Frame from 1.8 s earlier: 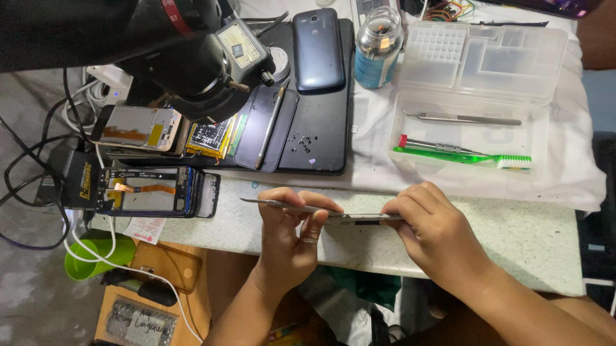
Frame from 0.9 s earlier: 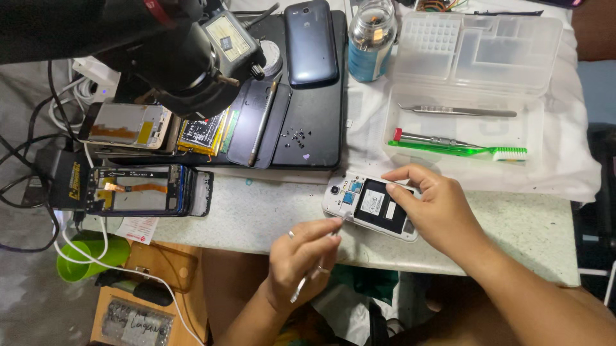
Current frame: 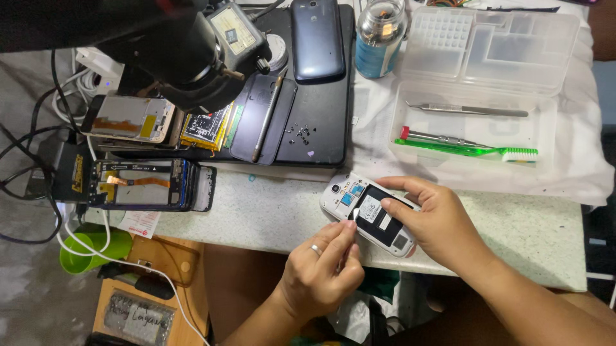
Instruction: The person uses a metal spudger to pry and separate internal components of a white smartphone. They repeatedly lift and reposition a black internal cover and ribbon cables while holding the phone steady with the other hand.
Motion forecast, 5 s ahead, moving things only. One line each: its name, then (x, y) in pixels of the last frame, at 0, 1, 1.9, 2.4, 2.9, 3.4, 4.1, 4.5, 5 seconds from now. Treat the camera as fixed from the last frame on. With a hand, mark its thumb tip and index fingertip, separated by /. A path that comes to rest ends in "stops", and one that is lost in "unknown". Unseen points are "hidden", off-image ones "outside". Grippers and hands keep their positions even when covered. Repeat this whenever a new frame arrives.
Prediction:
metal spudger: (334, 248) (342, 241) (343, 239) (342, 240) (342, 239) (345, 238) (347, 236) (326, 247) (316, 251)
left hand: (356, 251)/(348, 250) (370, 253)/(358, 252) (370, 242)/(358, 245) (364, 248)/(354, 246) (358, 242)/(351, 240) (365, 250)/(355, 246) (369, 246)/(356, 245) (348, 245)/(347, 239) (325, 255)/(328, 241)
right hand: (384, 204)/(375, 186) (377, 210)/(367, 192) (378, 210)/(367, 193) (375, 214)/(367, 193) (372, 215)/(378, 216) (372, 213)/(370, 214) (377, 212)/(368, 210) (381, 205)/(381, 204) (380, 214)/(371, 191)

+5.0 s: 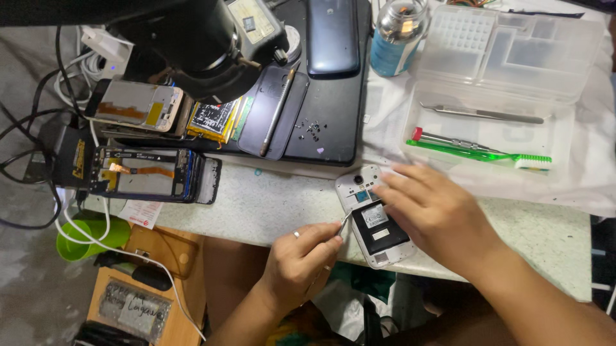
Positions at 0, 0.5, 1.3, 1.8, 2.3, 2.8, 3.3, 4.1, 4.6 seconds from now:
white smartphone with back cover removed: (376, 215) (369, 241) (366, 238) (362, 238) (357, 234) (355, 234) (348, 237) stops
metal spudger: (324, 248) (331, 263) (332, 261) (331, 264) (328, 268) (324, 266) (316, 250) stops
left hand: (333, 252)/(337, 239) (343, 271)/(347, 256) (350, 265)/(340, 266) (349, 269)/(342, 261) (336, 275)/(339, 249) (333, 312)/(334, 281) (301, 269)/(314, 246) (319, 266)/(318, 252) (320, 258)/(324, 249)
right hand: (392, 213)/(384, 189) (383, 234)/(374, 216) (384, 233)/(373, 217) (381, 232)/(370, 213) (373, 233)/(371, 214) (374, 227)/(374, 212) (365, 234)/(368, 216) stops

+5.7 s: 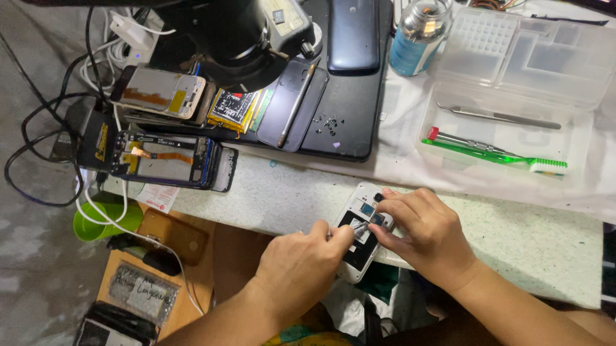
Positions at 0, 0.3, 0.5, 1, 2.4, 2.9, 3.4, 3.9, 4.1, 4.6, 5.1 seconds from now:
white smartphone with back cover removed: (360, 232) (358, 228) (354, 229) (356, 229) (375, 209) (375, 210) (380, 209) (382, 210) (379, 205) (390, 217) (383, 202)
metal spudger: (325, 240) (327, 244) (326, 245) (316, 252) (312, 198) (314, 198) (307, 217) (307, 218) (309, 215) (310, 224) (309, 205)
left hand: (331, 251)/(335, 243) (328, 257)/(331, 243) (323, 257)/(325, 246) (335, 264)/(323, 265) (335, 207)/(328, 209) (336, 208)/(328, 214) (340, 224)/(333, 219) (342, 226)/(333, 221) (343, 226)/(331, 223) (335, 256)/(335, 204) (324, 201)/(325, 218)
right hand: (374, 226)/(382, 205) (372, 226)/(380, 203) (371, 228)/(381, 204) (372, 229)/(373, 185) (401, 211)/(400, 198) (402, 209)/(402, 195) (409, 216)/(409, 203) (414, 213)/(409, 201) (412, 205)/(409, 189) (420, 191)/(419, 189) (414, 190)/(428, 204)

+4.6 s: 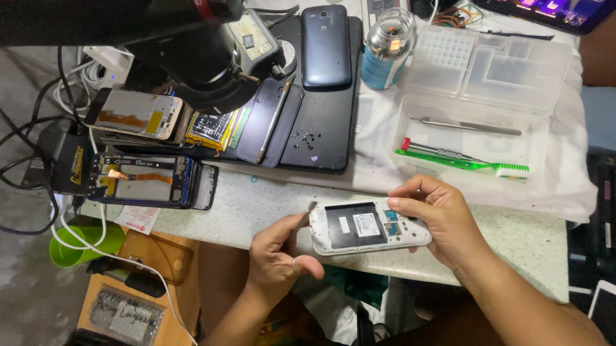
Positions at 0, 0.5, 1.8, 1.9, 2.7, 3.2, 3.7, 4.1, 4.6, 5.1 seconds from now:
white smartphone with back cover removed: (370, 226) (362, 212) (350, 232) (345, 234) (355, 239) (356, 238) (356, 234) stops
metal spudger: (293, 237) (292, 220) (286, 244) (278, 250) (301, 265) (307, 264) stops
left hand: (318, 268)/(317, 217) (305, 215)/(309, 231) (312, 249)/(297, 226) (313, 244)/(296, 224) (324, 247)/(310, 229) (327, 246)/(314, 228) stops
right hand: (396, 200)/(395, 198) (390, 200)/(404, 212) (389, 197)/(381, 215) (381, 204)/(375, 221) (410, 222)/(427, 223) (401, 213)/(424, 226) (397, 214)/(398, 199) (568, 94)/(598, 76) (594, 58)/(592, 16) (599, 66)/(586, 24)

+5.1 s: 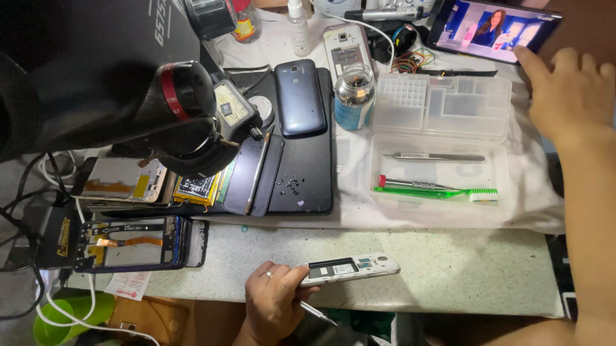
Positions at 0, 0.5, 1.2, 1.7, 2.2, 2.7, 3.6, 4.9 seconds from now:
right hand: (542, 90)/(523, 56) (554, 95)/(548, 55) (530, 97)/(530, 57) (546, 92)/(558, 38) (526, 92)/(518, 60) (539, 96)/(552, 46) (533, 85)/(507, 57) (540, 86)/(546, 80)

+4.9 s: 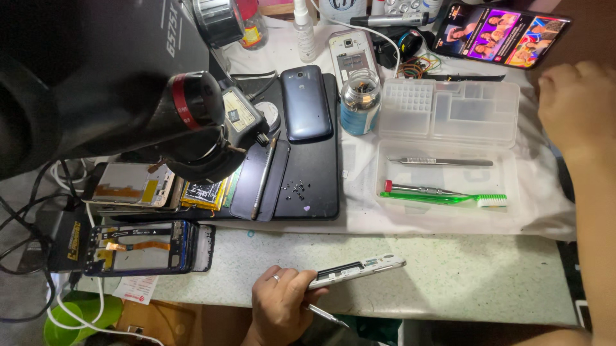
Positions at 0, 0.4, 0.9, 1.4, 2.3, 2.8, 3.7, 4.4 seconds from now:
white smartphone with back cover removed: (352, 271) (352, 273) (347, 272) (351, 279) (371, 246) (403, 248) (397, 250) (393, 256)
metal spudger: (310, 307) (309, 307) (302, 294) (303, 299) (307, 246) (305, 244) (309, 301) (308, 308)
left hand: (327, 285)/(311, 271) (327, 287)/(315, 271) (308, 281)/(312, 262) (314, 288)/(317, 271) (336, 249)/(334, 240) (325, 246)/(347, 242) (371, 281)/(369, 272) (369, 284)/(365, 275)
right hand: (545, 85)/(551, 79) (371, 278)/(370, 256) (357, 276)/(356, 277) (356, 289)/(357, 286) (389, 265)/(382, 247) (398, 258)/(428, 258) (395, 259)/(422, 261) (393, 264)/(422, 266)

